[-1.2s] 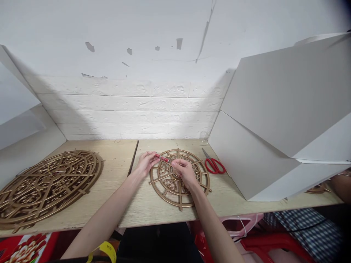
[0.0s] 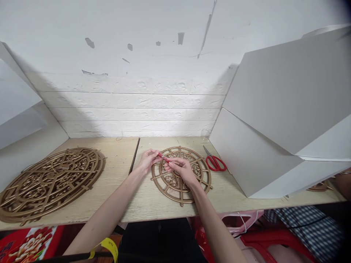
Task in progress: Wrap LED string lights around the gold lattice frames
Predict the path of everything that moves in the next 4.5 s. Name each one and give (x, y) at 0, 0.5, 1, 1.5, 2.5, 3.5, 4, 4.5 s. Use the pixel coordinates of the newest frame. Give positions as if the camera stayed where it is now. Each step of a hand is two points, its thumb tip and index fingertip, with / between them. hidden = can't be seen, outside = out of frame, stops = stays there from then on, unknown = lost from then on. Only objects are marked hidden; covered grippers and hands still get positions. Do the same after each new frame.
right hand: (170, 164)/(166, 159) (169, 165)/(166, 161) (170, 164)/(166, 161) (188, 152)/(185, 156) (202, 151)/(195, 163) (186, 155)/(188, 162) (174, 159)/(173, 162) (175, 159)/(173, 160)

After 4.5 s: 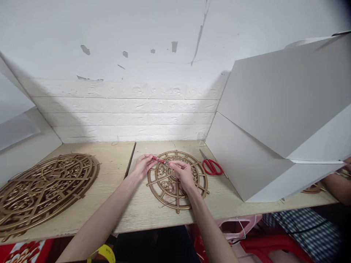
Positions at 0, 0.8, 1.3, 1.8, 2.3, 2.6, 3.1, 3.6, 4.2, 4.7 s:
thin gold thread: hidden hidden hidden hidden hidden hidden (177, 167) (185, 176) (167, 187) (172, 167)
right hand: (170, 163)/(169, 164) (167, 164)/(167, 166) (167, 165)/(168, 168) (169, 164)/(168, 166) (169, 164)/(167, 165) (170, 164)/(167, 165) (202, 155)/(195, 158) (204, 202)/(200, 193) (173, 223)/(165, 219) (180, 166)/(179, 164)

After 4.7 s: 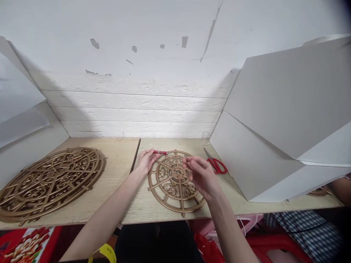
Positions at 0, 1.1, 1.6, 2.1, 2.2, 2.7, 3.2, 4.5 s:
thin gold thread: (178, 164) hidden hidden (212, 191) (214, 188) (186, 193) (187, 196) (199, 183)
right hand: (188, 162)/(186, 161) (171, 157)/(171, 160) (171, 159)/(170, 160) (243, 168)/(242, 164) (270, 171)/(270, 166) (179, 169)/(172, 171) (181, 179)/(181, 182) (229, 193)/(229, 195)

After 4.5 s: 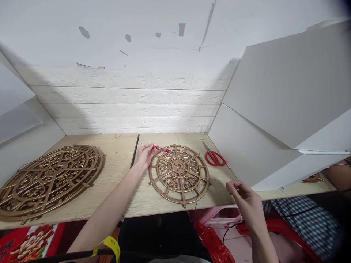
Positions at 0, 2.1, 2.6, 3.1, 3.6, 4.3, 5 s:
thin gold thread: (199, 175) (191, 186) stops
left hand: (154, 145)/(151, 146) (153, 145)/(151, 144) (153, 147)/(151, 145) (155, 146)/(154, 146) (157, 146)/(155, 146) (160, 146)/(158, 148) (159, 147)/(158, 147)

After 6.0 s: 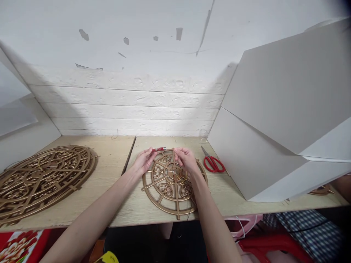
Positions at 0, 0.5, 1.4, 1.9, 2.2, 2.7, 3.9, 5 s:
left hand: (152, 150)/(151, 149) (153, 151)/(152, 150) (153, 151)/(152, 150) (155, 152)/(154, 152) (156, 151)/(156, 152) (158, 152)/(159, 153) (156, 151)/(156, 151) (149, 147)/(147, 147)
right hand: (174, 150)/(174, 154) (173, 150)/(173, 155) (168, 152)/(170, 158) (168, 154)/(167, 152) (166, 155)/(162, 155) (168, 154)/(165, 152) (167, 154)/(164, 152) (202, 226)/(195, 207)

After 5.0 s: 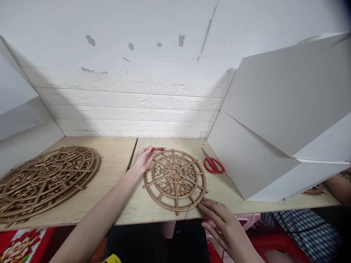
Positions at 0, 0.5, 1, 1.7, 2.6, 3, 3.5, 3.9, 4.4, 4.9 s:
round gold lattice frame: (174, 177) (169, 166) stops
thin gold thread: (186, 190) (182, 175) (181, 175) (168, 180) (171, 177) (174, 178) (175, 176) (174, 177) stops
right hand: (204, 222)/(196, 205) (194, 157)/(190, 154) (178, 161)/(169, 159) (168, 164)/(167, 166) (166, 158)/(166, 160) (170, 152)/(168, 153) (172, 151)/(170, 152) (170, 153)/(168, 155) stops

